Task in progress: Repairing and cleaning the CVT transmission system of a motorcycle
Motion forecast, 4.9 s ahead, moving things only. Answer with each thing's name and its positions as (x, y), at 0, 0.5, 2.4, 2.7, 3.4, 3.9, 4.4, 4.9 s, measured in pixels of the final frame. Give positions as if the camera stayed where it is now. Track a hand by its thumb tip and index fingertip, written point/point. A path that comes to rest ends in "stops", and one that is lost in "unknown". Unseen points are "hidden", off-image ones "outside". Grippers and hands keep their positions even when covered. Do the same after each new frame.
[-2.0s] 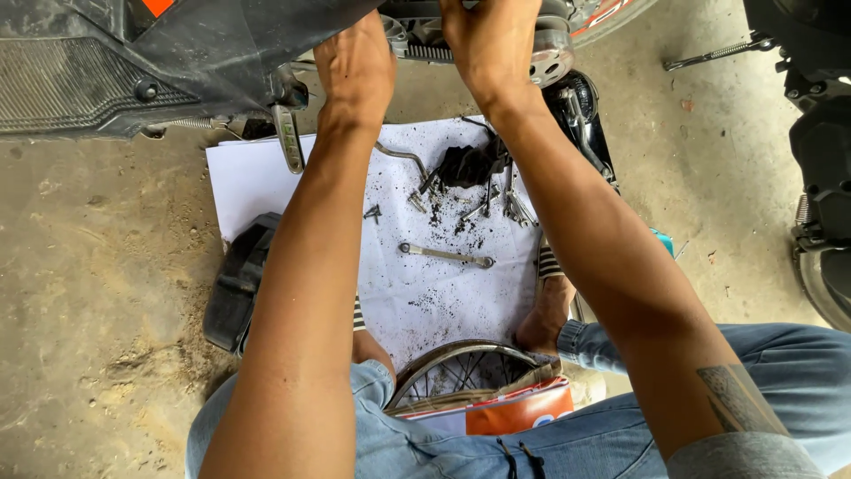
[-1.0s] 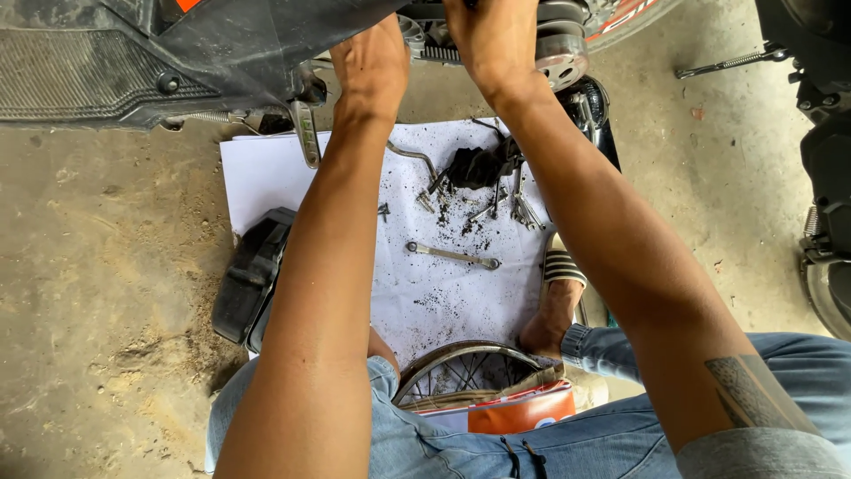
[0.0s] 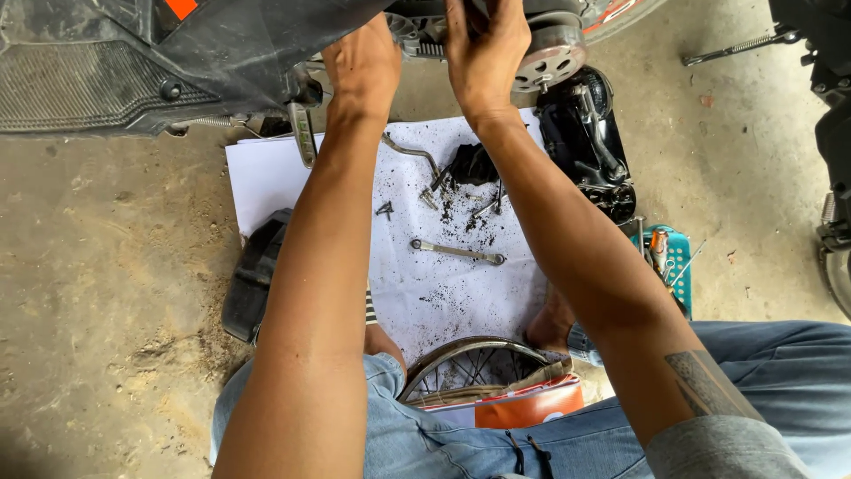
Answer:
knife with black and yellow handle: (476, 13) (520, 24) hidden hidden (485, 174) (516, 171) (521, 180) (489, 172)
black rag: (472, 164) (472, 164) (472, 164) (472, 164) (472, 164) (506, 143) (491, 152) (474, 176)
silver finned variator pulley: (396, 29) (379, 30) hidden hidden hidden (297, 47) stops
left hand: (379, 38)/(371, 10) (381, 44)/(350, 9) (402, 34)/(390, 56) (397, 33)/(386, 54) unknown
right hand: outside (487, 6)/(508, 5) unknown

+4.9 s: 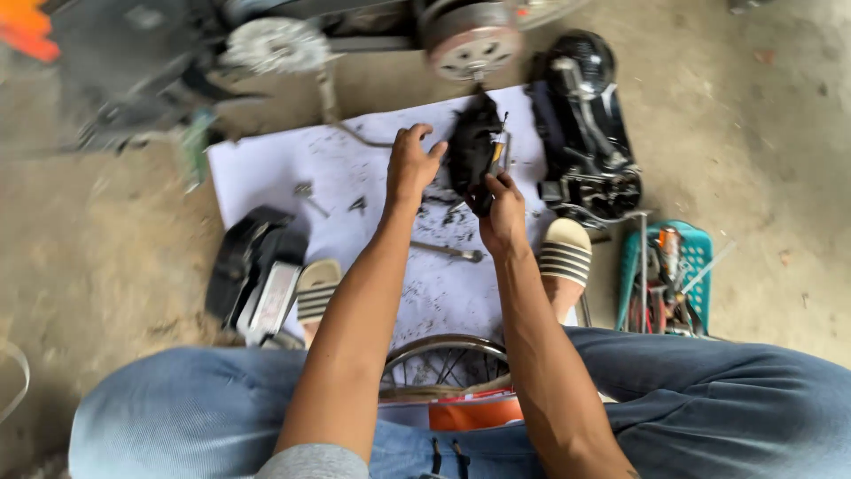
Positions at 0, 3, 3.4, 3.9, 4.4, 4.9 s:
knife with black and yellow handle: (493, 166) (637, 203) (671, 205) (724, 180) (828, 222) hidden
right hand: (487, 172)/(491, 166) (631, 176)/(614, 174) (661, 178)/(646, 182) (710, 171)/(694, 179) (841, 192)/(796, 198) outside

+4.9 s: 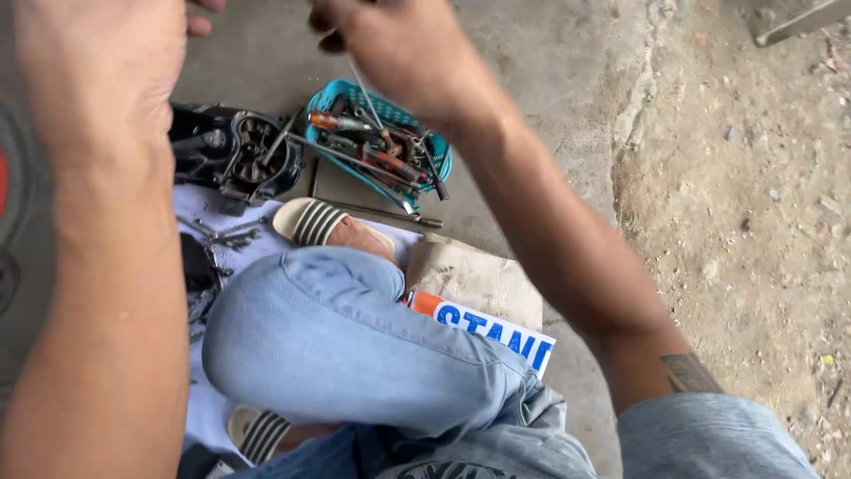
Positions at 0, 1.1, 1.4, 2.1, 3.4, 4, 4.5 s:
knife with black and yellow handle: hidden (117, 116) (128, 147) (140, 171) (59, 297) (76, 269) (138, 232)
black rag: (195, 263) (195, 263) (195, 263) (169, 239) (107, 375) (127, 355) (204, 312)
left hand: outside (198, 247)/(199, 245) (249, 217)/(238, 226) (211, 242)/(178, 233) (68, 368)/(49, 352) (90, 352)/(75, 353) (161, 296)/(163, 302)
right hand: (312, 0)/(305, 11) (158, 141)/(138, 112) (172, 166)/(150, 140) (177, 185)/(162, 168) (121, 293)/(87, 277) (145, 255)/(93, 252) (193, 221)/(175, 208)

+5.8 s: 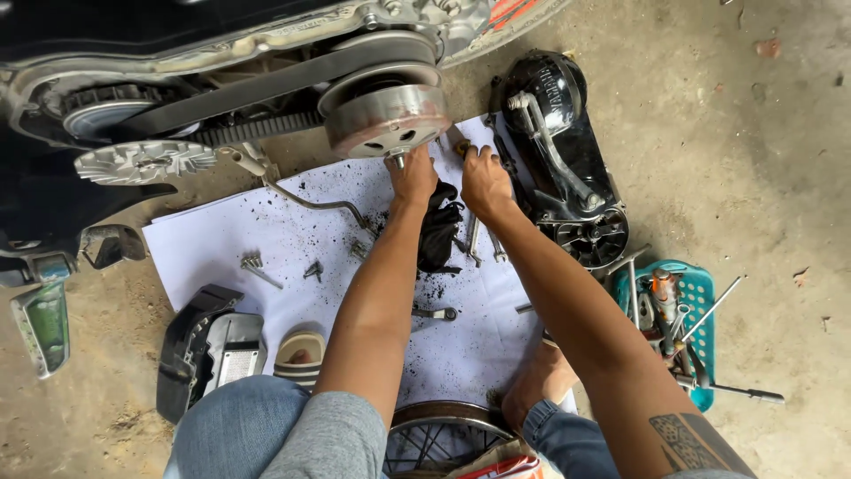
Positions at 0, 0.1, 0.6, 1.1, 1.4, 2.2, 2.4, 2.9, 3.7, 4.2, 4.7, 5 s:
knife with black and yellow handle: (464, 148) (464, 149) (446, 146) (475, 150) (480, 131) (290, 163) (275, 163) (249, 159) (231, 138) (238, 138) (256, 150) (270, 174)
left hand: (434, 157)/(423, 143) (435, 155)/(421, 140) (392, 192)/(382, 164) (270, 299)/(272, 258) (213, 356)/(216, 303) (179, 211)/(168, 203) (155, 188)/(161, 180) (147, 199)/(109, 158) (168, 214)/(118, 161) (166, 215)/(124, 167) (147, 170)/(73, 183) (141, 133)/(54, 164)
right hand: (474, 181)/(477, 161) (476, 187)/(481, 166) (448, 153)/(452, 158) (478, 162)/(479, 164) (484, 152)/(491, 134) (317, 196)/(312, 176) (297, 192)/(281, 169) (248, 190)/(260, 167) (255, 160)/(235, 129) (258, 157)/(244, 127) (261, 165)/(274, 142) (275, 194)/(290, 176)

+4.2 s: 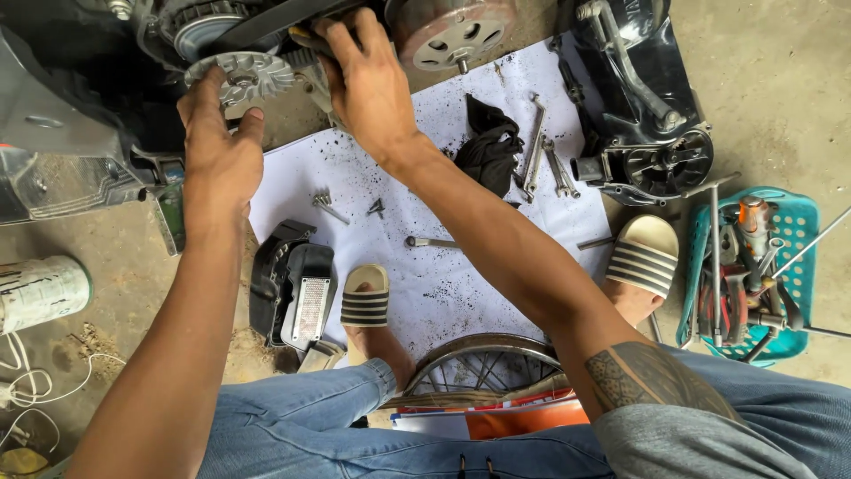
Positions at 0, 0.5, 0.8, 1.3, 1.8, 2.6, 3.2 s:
knife with black and yellow handle: (312, 40) (326, 58) (339, 77) (363, 84) (367, 72) (394, 104) (498, 108)
silver finned variator pulley: (241, 77) (236, 76) (236, 68) (245, 90) (264, 84) (256, 83) (257, 81)
left hand: (252, 117)/(219, 73) (237, 78)/(180, 90) (233, 40)/(165, 78) (222, 65)/(161, 79) (263, 55)/(161, 65) (207, 73)/(156, 97) (216, 60)/(152, 86)
right hand: (329, 62)/(318, 26) (331, 74)/(343, 49) (343, 98)/(357, 79) (364, 93)/(379, 81) (367, 79)/(383, 70) (395, 112)/(419, 82) (495, 95)/(509, 92)

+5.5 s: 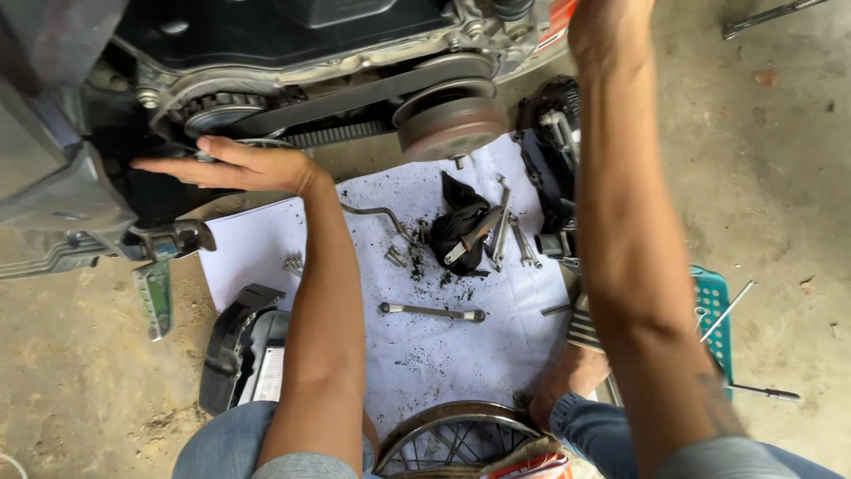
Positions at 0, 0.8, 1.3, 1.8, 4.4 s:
silver finned variator pulley: (253, 148) (283, 161) (275, 158) (274, 158) (261, 132)
motorcycle wheel with orange rim: (552, 29) (596, 34) (596, 34) (596, 34) hidden
left hand: (188, 141)/(136, 165) (259, 153)/(196, 155) (215, 182)/(188, 186) (207, 176)/(195, 189) (228, 102)/(196, 149)
right hand: outside (655, 97)/(631, 102) (641, 100)/(612, 98) (642, 81)/(614, 80) unknown

